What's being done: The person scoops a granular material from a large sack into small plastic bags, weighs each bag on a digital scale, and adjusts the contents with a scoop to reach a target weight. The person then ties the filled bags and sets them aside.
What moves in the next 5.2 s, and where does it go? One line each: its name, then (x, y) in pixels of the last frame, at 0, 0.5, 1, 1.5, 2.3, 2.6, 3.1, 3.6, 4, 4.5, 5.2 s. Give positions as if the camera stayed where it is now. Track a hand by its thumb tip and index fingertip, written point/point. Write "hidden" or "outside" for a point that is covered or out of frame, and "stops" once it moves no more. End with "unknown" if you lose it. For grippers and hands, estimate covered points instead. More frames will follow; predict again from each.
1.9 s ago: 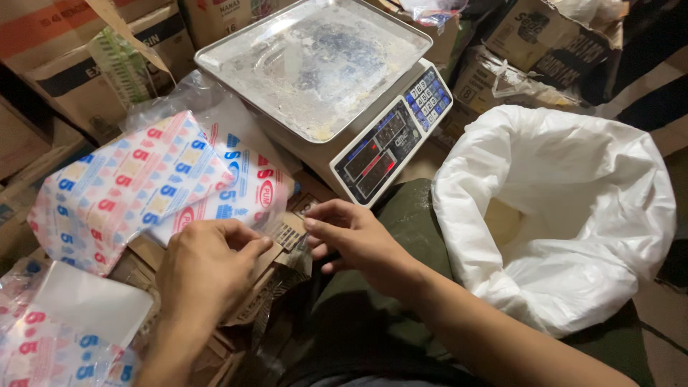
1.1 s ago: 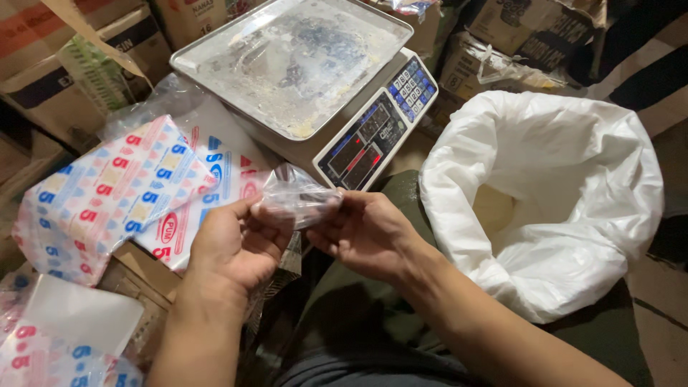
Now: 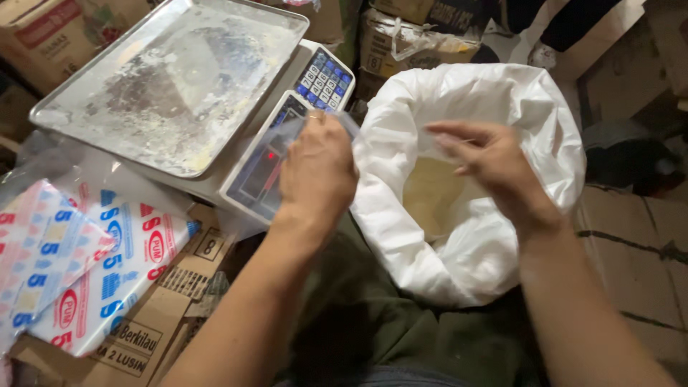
small clear plastic bag: (269, 177) (343, 141) (334, 172) (315, 154) (316, 122) (309, 118) (312, 119) (312, 122) (315, 126) (374, 139) (466, 182)
translucent plastic scoop: hidden hidden hidden hidden hidden hidden hidden hidden (423, 210) (461, 191) (587, 136)
large white sack: (469, 183) (469, 183) (476, 188) (476, 171) (477, 167) (477, 164) (475, 166) (475, 173) (472, 175) (479, 196) (479, 196)
left hand: (339, 152)/(335, 136) (407, 153)/(367, 117) (420, 209)/(363, 160) (378, 179)/(347, 127) (369, 162)/(341, 103) (368, 163)/(341, 104) (372, 160)/(345, 98) (374, 164)/(347, 104) (372, 160)/(344, 97) (466, 129)/(460, 102) (509, 147)/(507, 148)
right hand: (443, 146)/(433, 134) (429, 207)/(428, 199) (429, 248)/(415, 241) (434, 203)/(442, 171) (449, 228)/(445, 217) (451, 205)/(457, 178) (434, 229)/(447, 199) (417, 254)/(414, 251) (434, 219)/(427, 214) (486, 195)/(456, 175) (651, 133)/(624, 107)

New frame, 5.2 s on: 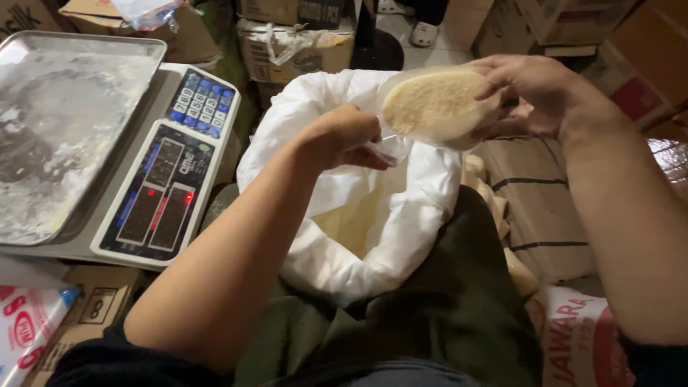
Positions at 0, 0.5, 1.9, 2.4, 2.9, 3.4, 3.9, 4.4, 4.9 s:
small clear plastic bag: (349, 177) (311, 130) (411, 166) (391, 171) (325, 140) (93, 85) outside (34, 150) (60, 139)
translucent plastic scoop: (439, 108) (467, 86) (493, 48) (474, 46) outside (391, 154) (373, 179) (363, 193) (289, 222)
left hand: (374, 134)/(379, 135) (408, 107)/(417, 106) (425, 88)/(447, 71) (395, 89)/(416, 58) (278, 67)/(306, 20) outside outside outside/(36, 114) (57, 159)/(57, 111)
right hand: (482, 94)/(461, 74) (484, 53)/(501, 40) (465, 16)/(546, 11) (463, 7)/outside outside (392, 112)/(382, 68) (372, 147)/(365, 109) (361, 161)/(360, 128) (278, 186)/(273, 155)

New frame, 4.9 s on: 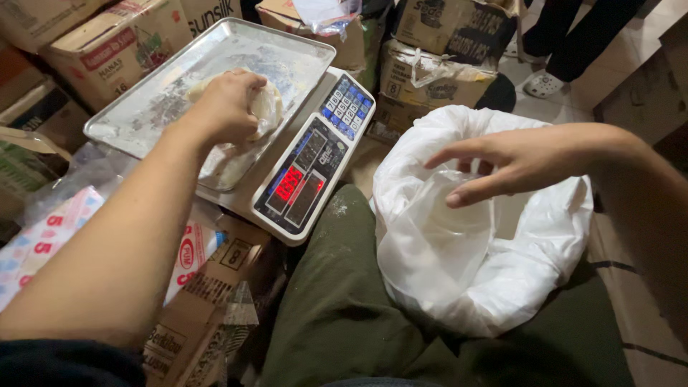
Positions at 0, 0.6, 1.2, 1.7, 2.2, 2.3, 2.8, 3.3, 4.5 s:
small clear plastic bag: (256, 108) (252, 107) (239, 107) stops
translucent plastic scoop: (439, 236) (433, 236) (477, 232) (459, 244) hidden hidden hidden hidden (441, 252)
large white sack: (482, 220) (482, 220) (482, 220) (493, 220) (496, 207) (501, 198) (510, 161) (499, 166) (491, 184)
left hand: (248, 123)/(261, 85) (238, 115)/(262, 81) (446, 171)/(398, 128) (450, 199)/(398, 128) (431, 159)/(421, 158) (434, 152)/(430, 146) (446, 90)/(430, 103) (435, 116)/(426, 114) (427, 143)/(415, 137)
right hand: (452, 201)/(432, 170) (441, 190)/(423, 160) (478, 204)/(511, 175) (451, 210)/(505, 208) (478, 190)/(473, 202) (482, 182)/(477, 194) (485, 203)/(513, 215) (463, 201)/(470, 171) (449, 261)/(443, 247)

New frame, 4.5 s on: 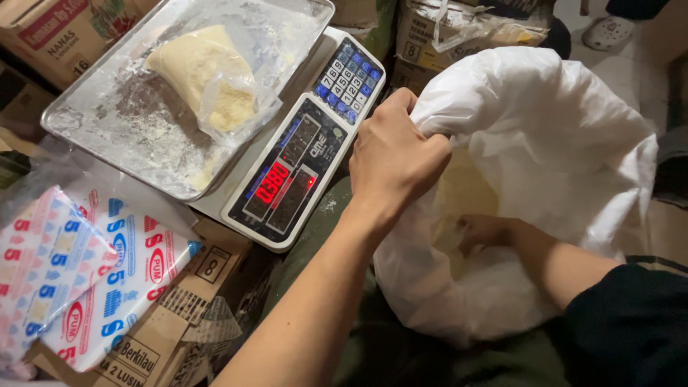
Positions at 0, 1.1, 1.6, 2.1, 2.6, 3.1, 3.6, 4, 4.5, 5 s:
small clear plastic bag: (210, 82) (210, 82) (210, 82) (210, 82) (210, 82) (210, 82) (193, 57) (186, 55) (186, 52) (192, 51)
translucent plastic scoop: (451, 239) (544, 166) (532, 78) (365, 37) (302, 56) (326, 82) (286, 102) (278, 83) (217, 61) (207, 49)
large white sack: (514, 193) (443, 246) stops
left hand: (430, 137)/(416, 125) (369, 146)/(351, 122) (344, 155)/(334, 130) (286, 140)/(283, 118) (201, 161)/(184, 132) (158, 160)/(135, 134) (196, 123)/(182, 106) (188, 102)/(185, 83) (181, 99)/(171, 86) (181, 99)/(152, 82)
right hand: (460, 250)/(455, 232) (593, 150)/(532, 112) (642, 27)/(496, 40) (452, 10)/(389, 10) (351, 46)/(343, 28) (348, 53)/(383, 45) (277, 68)/(331, 35) (264, 40)/(331, 22) (212, 48)/outside (205, 26)/outside

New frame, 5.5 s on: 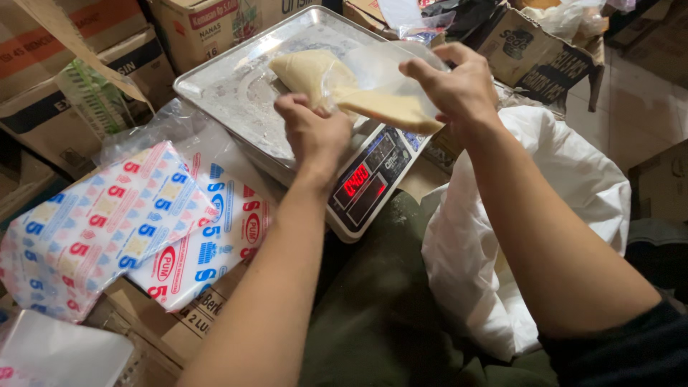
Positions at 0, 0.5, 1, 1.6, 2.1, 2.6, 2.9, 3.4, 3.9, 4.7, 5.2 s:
small clear plastic bag: (315, 77) (313, 81) (313, 80) (320, 90) (321, 73) (327, 72) (328, 68) (321, 57) (317, 64) (333, 97) (324, 74)
translucent plastic scoop: (387, 88) (386, 91) (461, 75) (495, 83) (494, 79) (447, 94) (449, 91) (461, 81) (486, 85) (497, 75) (440, 98)
left hand: (336, 125)/(308, 104) (343, 114)/(304, 103) (339, 105)/(309, 104) (339, 118)/(282, 98) (341, 115)/(322, 78) (345, 104)/(331, 75) (336, 83)/(330, 62) (344, 88)/(338, 72) (370, 111)/(372, 103) (374, 36)/(371, 24) (326, 109)/(322, 92)
right hand: (405, 70)/(429, 58) (415, 66)/(419, 71) (505, 49)/(508, 61) (546, 53)/(550, 59) (544, 53)/(547, 64) (493, 70)/(499, 82) (494, 67)/(494, 82) (509, 60)/(505, 74) (537, 64)/(533, 80) (552, 57)/(545, 65) (471, 74)/(490, 57)

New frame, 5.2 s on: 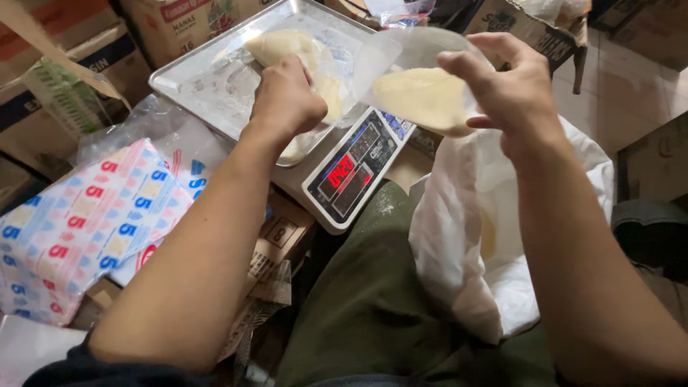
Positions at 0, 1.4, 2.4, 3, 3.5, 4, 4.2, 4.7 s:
small clear plastic bag: (303, 65) (303, 64) (307, 74) (315, 72) (313, 67) (305, 67) stops
translucent plastic scoop: (419, 84) (372, 63) (551, 96) hidden hidden hidden hidden hidden
left hand: (307, 101)/(304, 84) (314, 95)/(292, 59) (307, 88)/(279, 52) (313, 91)/(284, 56) (314, 93)/(286, 58) (312, 94)/(288, 62) (310, 94)/(291, 63) (322, 90)/(298, 67)
right hand: (448, 57)/(468, 41) (378, 54)/(412, 1) (604, 85)/(573, 87) (492, 260)/(473, 238) (548, 123)/(544, 102) (358, 89)/(361, 101) (345, 99)/(353, 118) (349, 104)/(353, 122)

